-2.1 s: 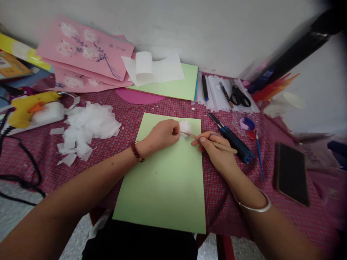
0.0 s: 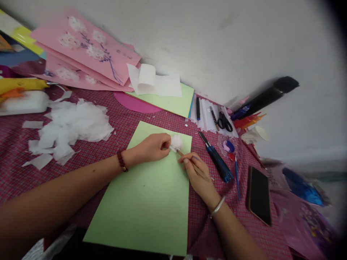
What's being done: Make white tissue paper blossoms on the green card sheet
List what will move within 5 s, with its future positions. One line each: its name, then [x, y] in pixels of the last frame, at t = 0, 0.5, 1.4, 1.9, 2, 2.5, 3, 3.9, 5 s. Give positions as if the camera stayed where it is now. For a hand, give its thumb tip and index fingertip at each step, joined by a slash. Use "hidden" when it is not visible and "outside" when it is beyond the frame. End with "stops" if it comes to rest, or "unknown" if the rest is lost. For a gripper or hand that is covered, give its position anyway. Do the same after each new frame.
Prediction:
thin wooden stick: [192, 165] [184, 169] [190, 162] [191, 164] [188, 166] [193, 163] [200, 153] [202, 134] [202, 139]
left hand: [166, 148]/[166, 149] [168, 150]/[175, 149] [168, 138]/[168, 142] [166, 126]/[166, 138] [166, 127]/[164, 139] [161, 138]/[167, 133] [164, 131]/[164, 132] [175, 154]/[174, 125] [171, 156]/[176, 127]
right hand: [186, 159]/[181, 163] [180, 166]/[174, 167] [188, 164]/[181, 167] [188, 164]/[182, 167] [184, 166]/[178, 168] [189, 163]/[184, 166] [198, 157]/[193, 155] [196, 131]/[190, 134] [200, 135]/[195, 139]

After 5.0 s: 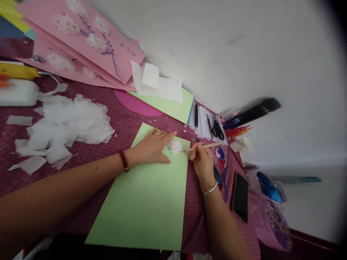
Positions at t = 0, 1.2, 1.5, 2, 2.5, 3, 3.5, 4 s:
thin wooden stick: [201, 147] [199, 148] [195, 150] [199, 150] [198, 184] [196, 215] [190, 197] [189, 199]
left hand: [170, 161]/[177, 133] [171, 162]/[177, 135] [171, 162]/[176, 134] [174, 154]/[175, 134] [160, 122]/[151, 133] [155, 113]/[149, 120] outside outside
right hand: [199, 143]/[193, 147] [196, 146]/[192, 149] [193, 148]/[188, 147] [199, 146]/[193, 146] [198, 183]/[193, 177] [194, 212]/[189, 200] [193, 190]/[184, 181] [194, 197]/[189, 182]

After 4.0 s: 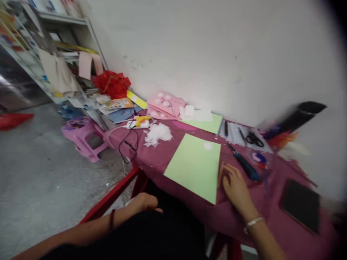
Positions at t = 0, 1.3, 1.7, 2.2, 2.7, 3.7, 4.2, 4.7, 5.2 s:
yellow hot glue gun: [141, 120] [135, 110] [181, 150] [228, 151] [212, 151] [210, 153] [203, 156] [211, 146] [207, 151]
left hand: [161, 209]/[147, 212] [138, 117]/[135, 118] [174, 162]/[176, 154] [165, 200]/[177, 188] [160, 176]/[167, 171] [156, 172]/[166, 164] [155, 173]/[167, 166] [159, 176]/[169, 171] [158, 172]/[167, 168]
right hand: [225, 177]/[221, 167] [221, 187]/[225, 177] [172, 163]/[179, 153] [215, 155]/[211, 151] [199, 151]/[199, 154] [198, 151]/[198, 157] [193, 156]/[194, 158] [197, 145]/[199, 152] [196, 150]/[199, 158]

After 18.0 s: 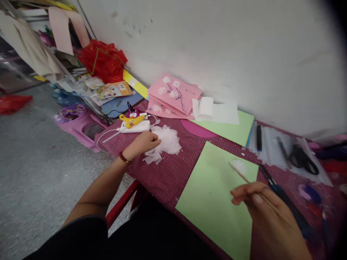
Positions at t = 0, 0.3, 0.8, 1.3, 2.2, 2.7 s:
thin wooden stick: hidden [234, 180] [235, 180] [207, 164] [200, 159] [188, 158]
small white tissue piece: hidden [171, 131] [189, 136] [193, 158] [186, 153] [177, 155]
left hand: [159, 141]/[154, 146] [169, 130]/[168, 133] [187, 130]/[186, 131] [192, 157]/[192, 159] [184, 155]/[187, 141] [177, 153]/[177, 140]

